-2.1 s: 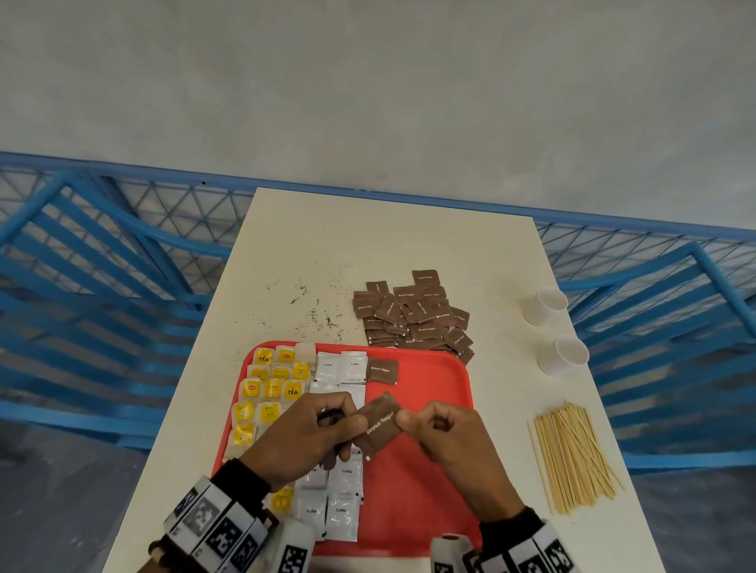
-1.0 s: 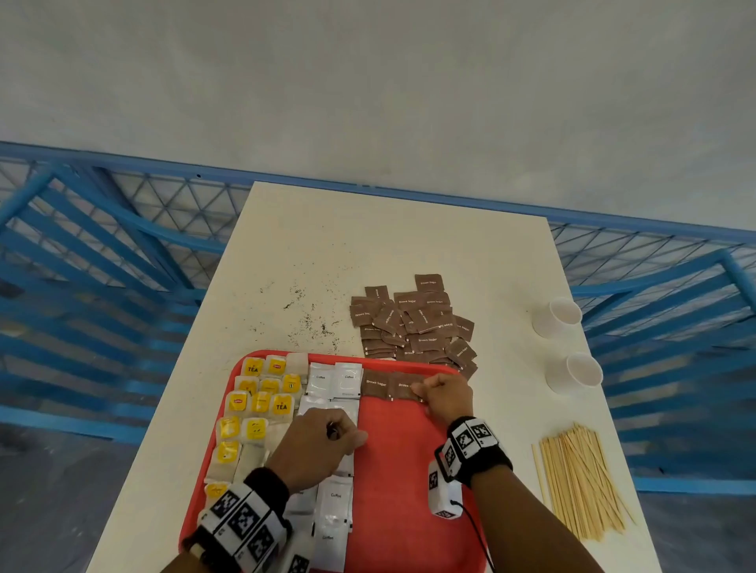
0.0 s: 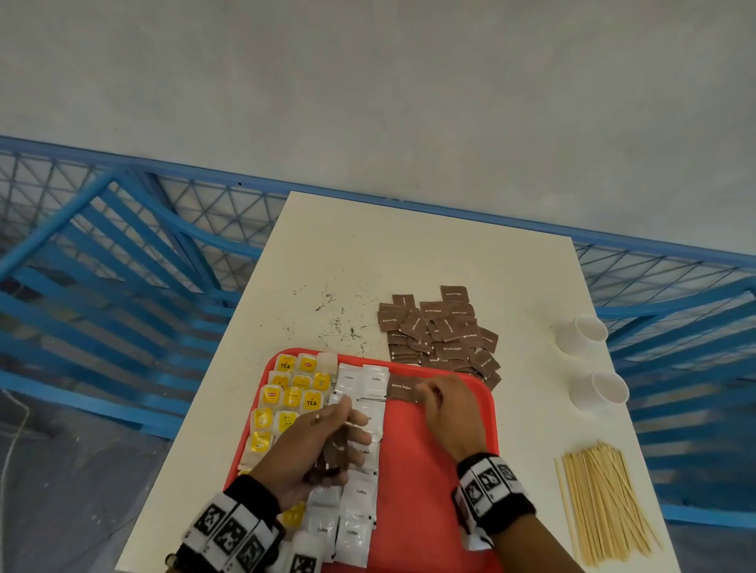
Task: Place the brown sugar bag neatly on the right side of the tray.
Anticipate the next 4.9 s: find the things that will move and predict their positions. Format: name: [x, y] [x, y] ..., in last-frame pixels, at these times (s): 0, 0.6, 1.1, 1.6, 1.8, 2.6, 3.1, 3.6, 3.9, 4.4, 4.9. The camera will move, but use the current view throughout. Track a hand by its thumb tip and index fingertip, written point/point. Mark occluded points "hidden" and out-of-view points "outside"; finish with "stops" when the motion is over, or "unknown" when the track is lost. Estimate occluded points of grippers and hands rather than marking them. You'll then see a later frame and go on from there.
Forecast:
brown sugar packet: hidden [424, 452] [397, 464] [395, 435] [383, 420] [414, 419] [400, 415] stops
brown sugar packet: hidden hidden hidden hidden hidden hidden hidden hidden [371, 455] [415, 476] [418, 457]
small stack of brown sugar packets: [332, 452] [377, 491] [349, 446] [339, 435] [331, 430] [308, 462] [296, 468] [303, 471] [345, 475] [365, 451] [362, 472]
left hand: [349, 397]/[367, 426] [418, 454]/[436, 458] [391, 447]/[370, 467] [382, 427]/[364, 448] [371, 415]/[358, 438] [346, 456]/[335, 484] [332, 458]/[322, 482] [318, 426]/[342, 439] [372, 439]/[390, 423] [404, 445]/[404, 464] [404, 437]/[399, 448]
right hand: [418, 388]/[418, 398] [397, 475]/[407, 476] [404, 465]/[414, 478] [390, 459]/[408, 486] [417, 453]/[422, 460] [420, 421]/[418, 427] [405, 418]/[417, 417] [407, 409]/[427, 414] [353, 479]/[369, 438] [427, 465]/[429, 467] [414, 479]/[426, 506]

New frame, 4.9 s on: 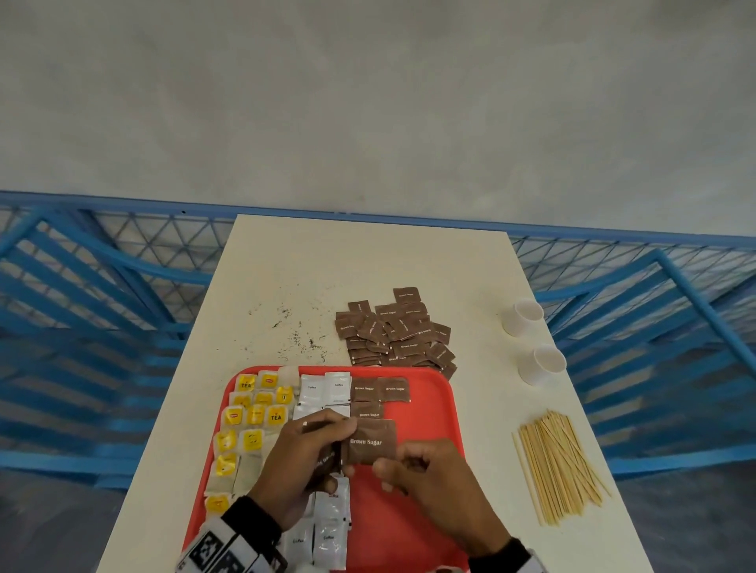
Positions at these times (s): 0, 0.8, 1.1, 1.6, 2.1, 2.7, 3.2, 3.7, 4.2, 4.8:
brown sugar packet: [372, 441] [399, 415] stops
brown sugar packet: hidden hidden hidden hidden hidden [354, 463] [357, 439] [364, 462] [356, 453] [378, 446]
small stack of brown sugar packets: [324, 466] [309, 471] [294, 468] [304, 465] [334, 476] [308, 437] [299, 444] [316, 439] hidden hidden
left hand: [359, 426]/[358, 439] [341, 461]/[340, 473] [328, 460]/[328, 473] [292, 405]/[344, 438] [346, 423]/[373, 452] [350, 431]/[342, 453] [344, 439]/[336, 459] [358, 442]/[348, 459] [350, 429]/[347, 447] [316, 454]/[318, 469]
right hand: [373, 463]/[386, 486] [405, 414]/[407, 424] [401, 414]/[413, 419] [380, 405]/[391, 404] [346, 464]/[360, 473] [362, 443]/[362, 451] [375, 433]/[375, 460] [367, 426]/[373, 457] [370, 446]/[377, 459] [385, 446]/[390, 460]

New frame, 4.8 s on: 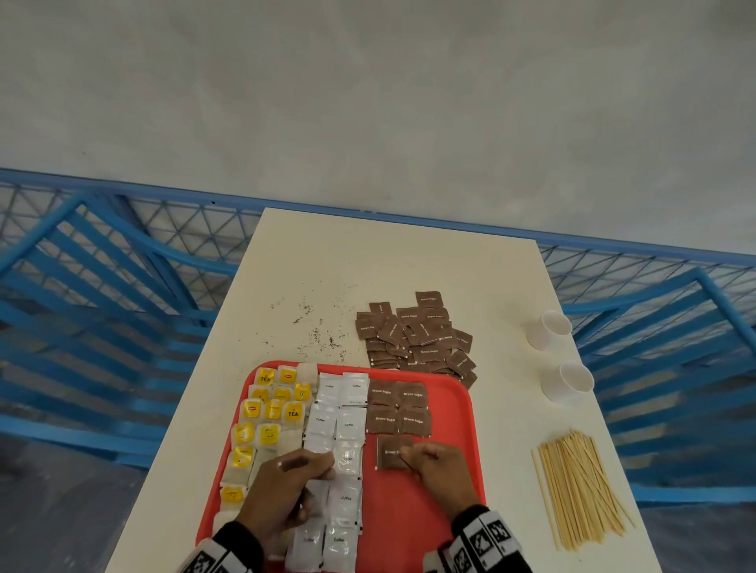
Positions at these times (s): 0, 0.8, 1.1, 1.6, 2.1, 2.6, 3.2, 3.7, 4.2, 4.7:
brown sugar packet: [395, 452] [380, 448] stops
brown sugar packet: hidden [292, 481] [332, 470] [381, 466] [376, 468] [409, 462] [413, 451] stops
left hand: [332, 456]/[333, 470] [300, 424]/[328, 456] [331, 412]/[382, 456] [367, 479]/[360, 480] [372, 462]/[364, 473] [379, 475]/[372, 484] [381, 448]/[393, 436] [400, 407]/[382, 419] [385, 322]/[377, 332] [398, 338]/[380, 326]
right hand: [401, 452]/[405, 467] [376, 458]/[397, 458] [333, 472]/[342, 468] [390, 443]/[388, 455] [386, 477]/[397, 495] [417, 462]/[420, 476] [422, 452]/[432, 464] [436, 402]/[444, 421] [419, 326]/[434, 322] [397, 338]/[424, 340]

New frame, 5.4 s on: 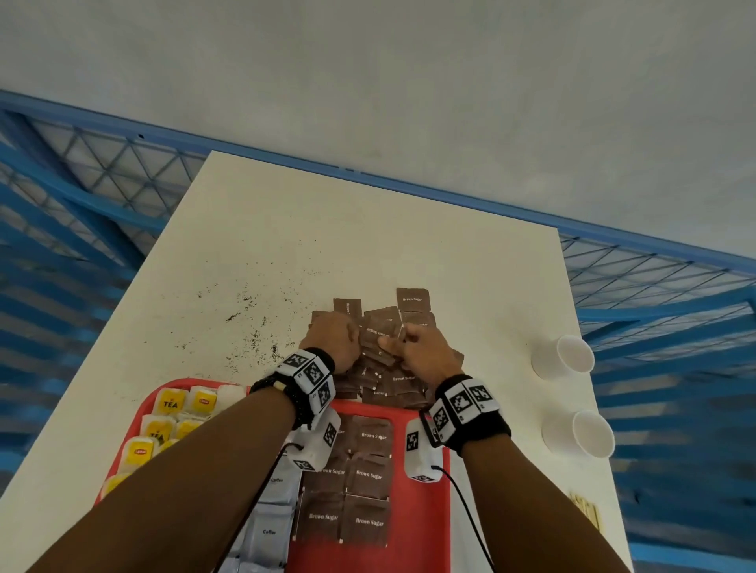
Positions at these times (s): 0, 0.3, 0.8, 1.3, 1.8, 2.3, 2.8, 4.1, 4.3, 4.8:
handful of brown sugar packets: [377, 345] [386, 311] [325, 357] [266, 416] [250, 437] [293, 421] [269, 501] hidden hidden outside
left hand: [347, 341]/[354, 348] [360, 315]/[363, 310] [340, 329]/[357, 336] [289, 366]/[299, 382] [274, 380]/[288, 403] [301, 361]/[336, 382] [311, 522]/[326, 471] outside outside outside
right hand: [378, 340]/[383, 345] [383, 320]/[384, 321] [365, 338]/[377, 336] [369, 369]/[364, 363] [372, 374]/[358, 357] [357, 376]/[341, 377] [349, 509]/[368, 502] outside outside [322, 565]/outside

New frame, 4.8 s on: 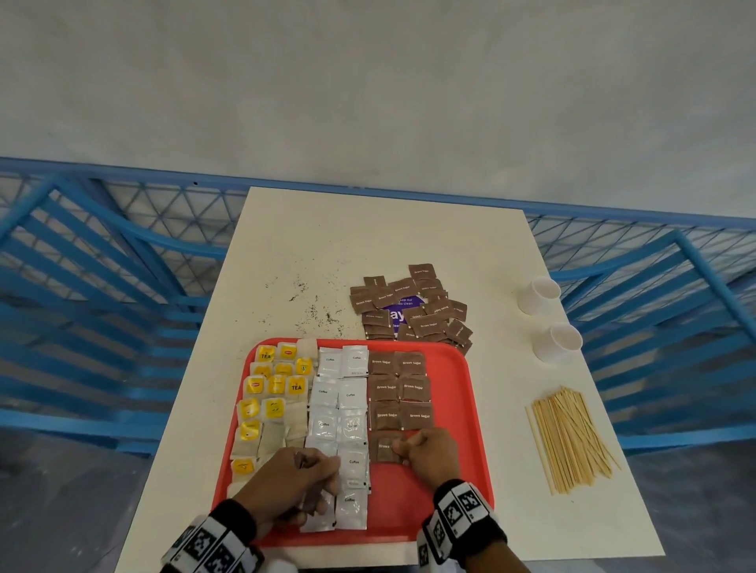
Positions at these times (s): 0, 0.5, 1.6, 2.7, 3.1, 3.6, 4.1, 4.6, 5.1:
handful of brown sugar packets: [312, 494] [350, 455] [356, 443] hidden hidden hidden [358, 421] [379, 446] hidden
brown sugar packet: hidden [375, 450] [400, 424] [424, 445] stops
left hand: [342, 457]/[335, 484] [358, 391]/[392, 436] [389, 403]/[383, 422] [401, 447]/[402, 429] [388, 450]/[388, 442] [400, 418]/[393, 431] [358, 359]/[392, 396] [399, 392]/[415, 424] [390, 399]/[390, 419]
right hand: [392, 446]/[403, 456] [344, 482]/[359, 427] [404, 442]/[431, 453] [425, 444]/[432, 450] [424, 452]/[444, 454] [424, 451]/[443, 442] [426, 473]/[428, 444] [390, 435]/[400, 436] [396, 410]/[400, 415]

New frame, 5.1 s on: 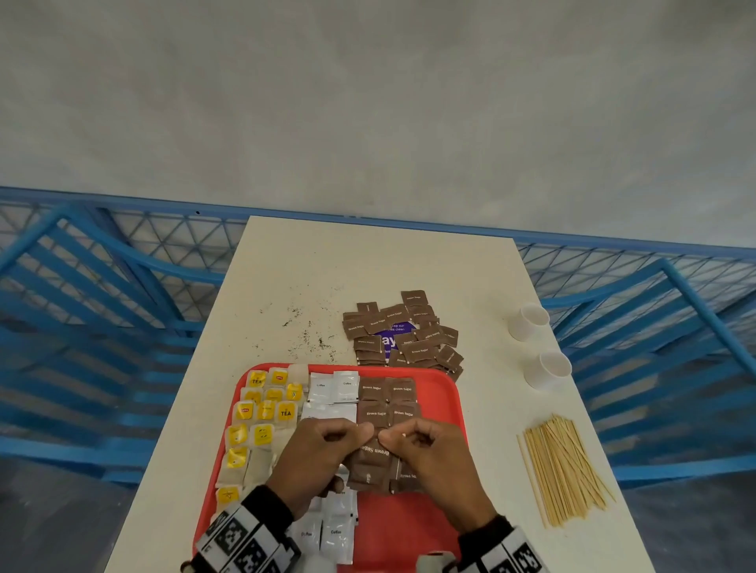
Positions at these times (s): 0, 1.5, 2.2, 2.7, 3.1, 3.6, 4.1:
brown sugar packet: [374, 451] [394, 447] [385, 517] [375, 512] [373, 511] [381, 512] [381, 512]
brown sugar packet: hidden hidden hidden hidden [311, 479] [379, 472] [388, 462]
left hand: [374, 424]/[374, 445] [388, 435]/[377, 437] [329, 495]/[320, 513] [330, 501]/[320, 516] [337, 485]/[344, 480] [380, 486]/[373, 470] [378, 430]/[377, 444]
right hand: [380, 436]/[384, 442] [396, 428]/[398, 438] [391, 512]/[396, 517] [384, 501]/[399, 513] [383, 501]/[403, 504] [384, 458]/[392, 465] [390, 440]/[398, 457]

